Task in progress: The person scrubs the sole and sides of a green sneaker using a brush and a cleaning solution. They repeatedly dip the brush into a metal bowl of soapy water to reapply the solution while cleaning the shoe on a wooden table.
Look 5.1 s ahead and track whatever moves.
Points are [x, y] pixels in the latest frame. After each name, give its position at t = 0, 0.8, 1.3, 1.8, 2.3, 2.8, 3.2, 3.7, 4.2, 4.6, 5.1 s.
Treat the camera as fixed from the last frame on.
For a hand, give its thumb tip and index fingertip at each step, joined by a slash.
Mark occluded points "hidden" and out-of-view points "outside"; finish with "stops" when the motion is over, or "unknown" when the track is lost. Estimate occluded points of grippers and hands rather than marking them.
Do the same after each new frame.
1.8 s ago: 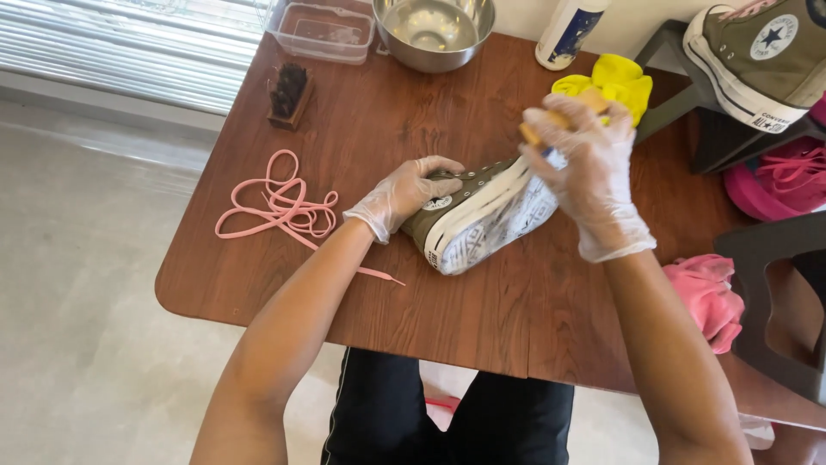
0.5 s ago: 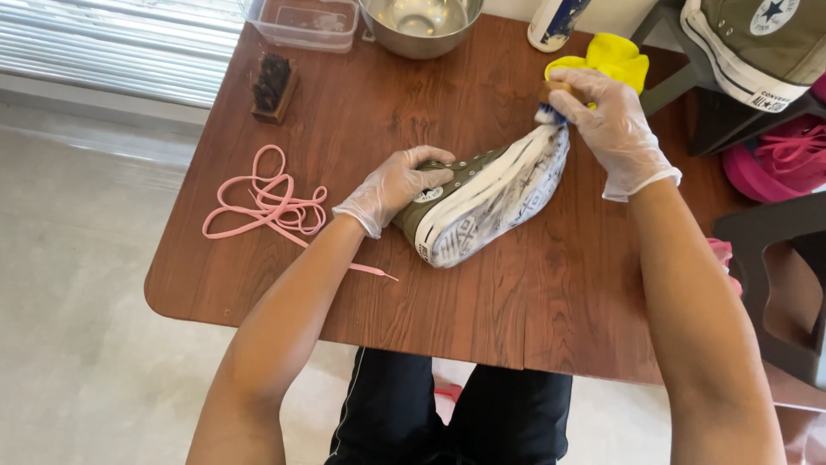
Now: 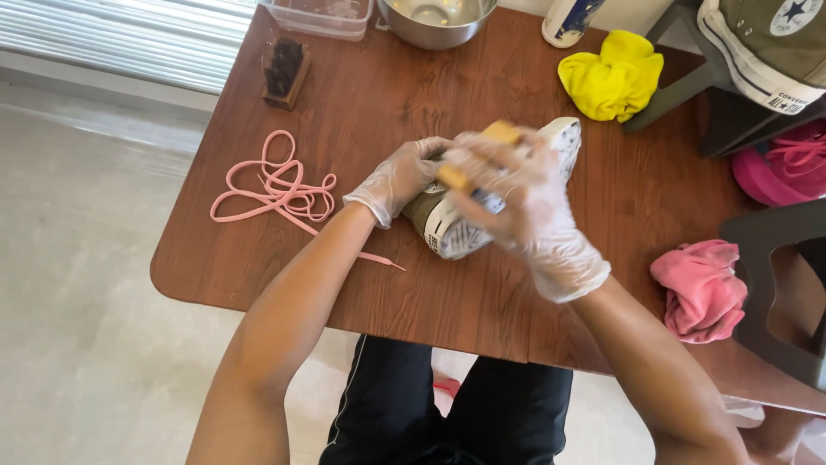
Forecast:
unlaced olive green high-top sneaker: [488, 191] [487, 195] [490, 194] [493, 194] [491, 184] [492, 183] [493, 182] [487, 181] [494, 178] [495, 171] [488, 177]
wooden brush with blue and white bristles: [479, 160] [554, 107] [509, 147] [583, 109] [551, 168] [555, 171] [537, 172] [532, 188] [485, 219] [484, 215] [513, 191]
right hand: [447, 194]/[446, 161] [515, 128]/[525, 95] [478, 176]/[486, 138] [547, 121]/[563, 86] [509, 185]/[524, 165] [522, 179]/[535, 157] [497, 186]/[523, 156] [504, 215]/[517, 188] [450, 257]/[454, 234] [451, 256]/[449, 238] [510, 205]/[517, 180]

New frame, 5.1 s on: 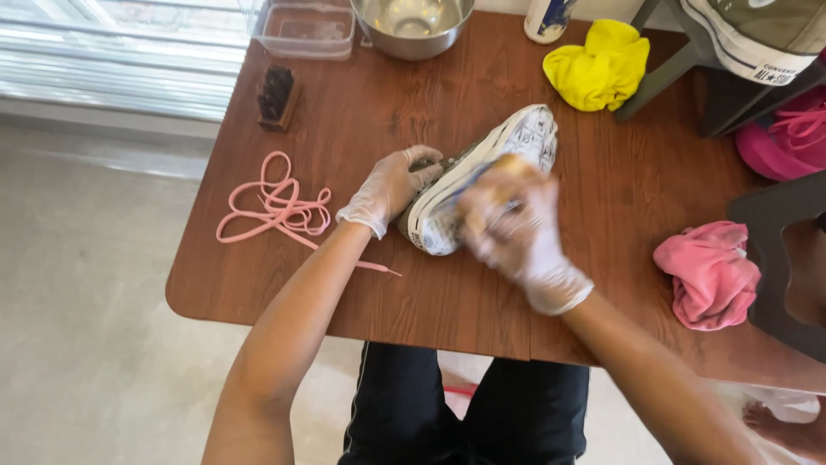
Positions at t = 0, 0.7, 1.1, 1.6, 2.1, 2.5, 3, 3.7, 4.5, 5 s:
unlaced olive green high-top sneaker: [475, 178] [468, 191] [467, 189] [470, 189] [465, 192] [471, 186] [463, 184] [462, 180] [469, 159] [467, 188]
wooden brush with blue and white bristles: [490, 190] [546, 157] [563, 145] [522, 204] [558, 174] [629, 109] [537, 134] [558, 95] [584, 92] [642, 91]
left hand: [442, 171]/[444, 161] [443, 177]/[443, 167] [444, 174]/[444, 166] [445, 170]/[443, 159] [442, 175]/[454, 145] [431, 181]/[445, 139] [430, 181]/[450, 150] [435, 184]/[458, 158] [426, 177]/[451, 149] [430, 184]/[459, 157]
right hand: [489, 204]/[492, 179] [520, 169]/[533, 137] [535, 166]/[551, 135] [503, 240]/[499, 226] [546, 197]/[561, 158] [629, 120]/[640, 85] [507, 175]/[522, 134] [522, 128]/[530, 86] [564, 117]/[593, 82] [628, 114]/[672, 86]

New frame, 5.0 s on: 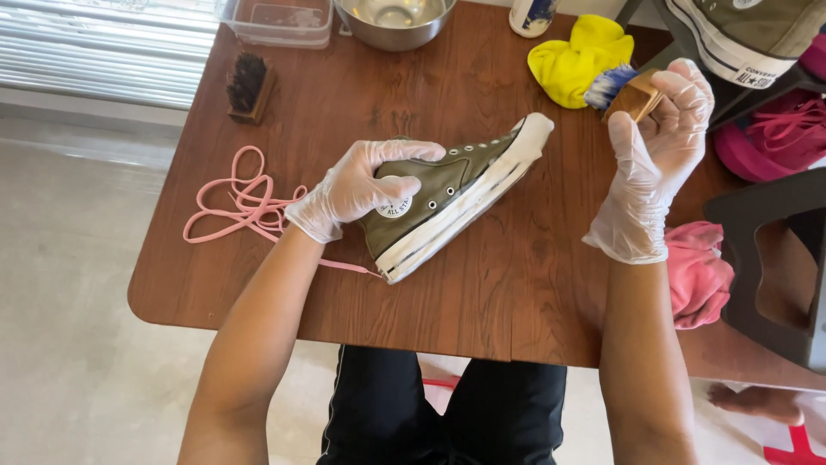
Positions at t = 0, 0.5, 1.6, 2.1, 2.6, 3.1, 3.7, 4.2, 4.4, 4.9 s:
wooden brush with blue and white bristles: [629, 93] [564, 131] [536, 149] [535, 147] [553, 132] [544, 144] [558, 136] [583, 126] [509, 166] [490, 174]
left hand: [410, 186]/[441, 159] [435, 204]/[439, 158] [436, 197]/[445, 166] stops
right hand: [614, 117]/[659, 88] [545, 155]/[579, 113] [502, 183]/[530, 138] [496, 188]/[500, 148] [509, 161]/[519, 122] [500, 179]/[507, 146] [510, 175]/[519, 133] [535, 155]/[546, 115] [471, 207]/[469, 178] [451, 209]/[451, 185]

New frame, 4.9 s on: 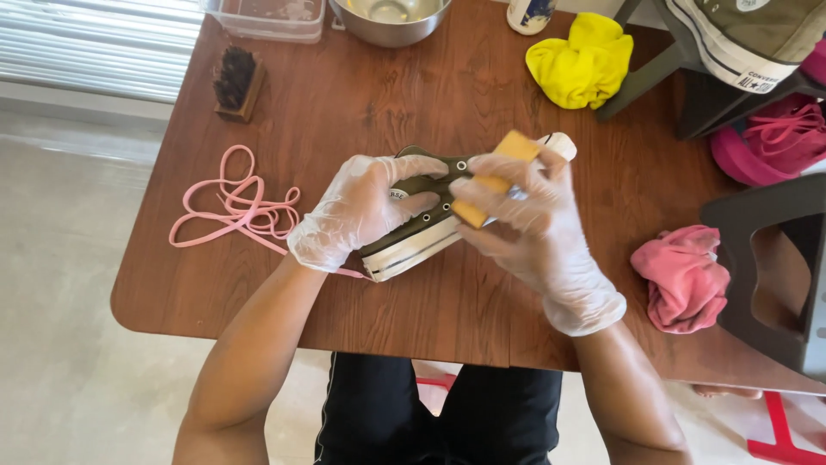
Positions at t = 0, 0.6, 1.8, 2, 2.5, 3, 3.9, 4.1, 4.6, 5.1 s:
unlaced olive green high-top sneaker: [456, 201] [458, 202] [456, 204] [459, 204] [461, 202] [460, 203] [456, 198] [456, 201] [440, 191] [447, 188]
wooden brush with blue and white bristles: [494, 180] [581, 135] [532, 169] [580, 142] [577, 148] [601, 135] [567, 154] [450, 239] [570, 146] [599, 146]
left hand: [436, 200]/[447, 172] [440, 203]/[450, 172] [438, 206]/[450, 181] [442, 205]/[450, 182] [442, 206]/[450, 183] [443, 206]/[451, 186] [444, 202]/[448, 177] [444, 193]/[444, 171] [411, 166]/[416, 153] [350, 182]/[403, 171]
right hand: [453, 215]/[454, 191] [531, 167]/[544, 125] [485, 194]/[491, 175] [524, 167]/[541, 132] [523, 174]/[539, 138] [552, 160]/[571, 123] [517, 182]/[541, 145] [408, 276]/[411, 249] [539, 154]/[588, 110] [588, 149]/[620, 119]

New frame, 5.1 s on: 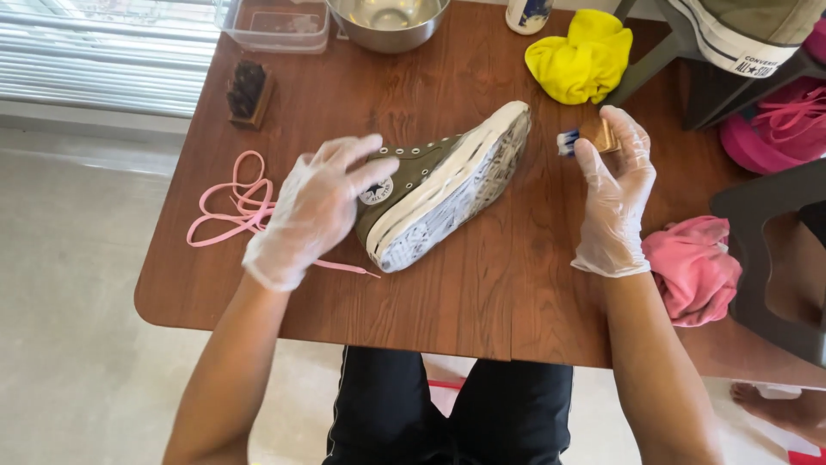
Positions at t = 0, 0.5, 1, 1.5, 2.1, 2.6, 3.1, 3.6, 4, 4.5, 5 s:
unlaced olive green high-top sneaker: [441, 185] [449, 175] [441, 142] [448, 150] [456, 154] [455, 152] [461, 154] [460, 154] [458, 156] [459, 150] [452, 144]
wooden brush with blue and white bristles: [590, 138] [614, 132] [620, 129] [584, 137] [550, 148] [565, 145] [583, 139] [544, 150] [550, 145] [507, 163] [446, 184]
left hand: [348, 182]/[398, 169] [393, 245]/[406, 163] [411, 178]/[394, 134] [427, 182]/[409, 145] [442, 200]/[407, 145] [445, 203]/[405, 149] [445, 195]/[412, 152] [435, 196]/[421, 160] [443, 193]/[411, 150] [437, 177]/[418, 157] [440, 189]/[425, 156]
right hand: [579, 141]/[610, 110] [606, 130]/[633, 106] [600, 131]/[646, 108] [554, 147]/[609, 121] [511, 167]/[582, 133] [530, 154]/[590, 123] [551, 145]/[608, 119] [508, 163]/[562, 127] [510, 159]/[571, 121] [455, 189]/[522, 144] [398, 217]/[460, 167]

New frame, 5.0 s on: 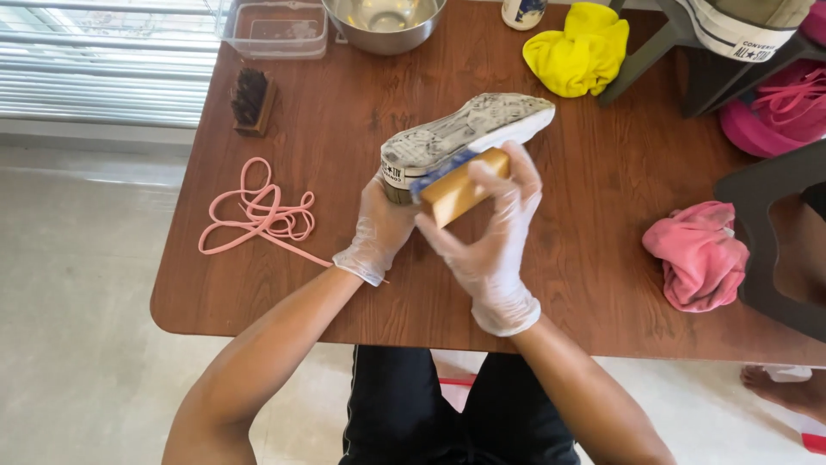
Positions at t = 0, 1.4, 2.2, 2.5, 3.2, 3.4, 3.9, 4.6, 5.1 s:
wooden brush with blue and white bristles: [461, 185] [602, 109] [563, 122] [578, 119] [510, 149] [550, 137] [499, 176] [492, 178] [454, 187]
right hand: [413, 219]/[474, 168] [593, 110]/[620, 82] [537, 128]/[570, 90] [559, 121]/[591, 86] [471, 176]/[494, 133] [523, 147]/[555, 105] [452, 192]/[489, 160] [448, 190]/[480, 157] [410, 218]/[429, 186]

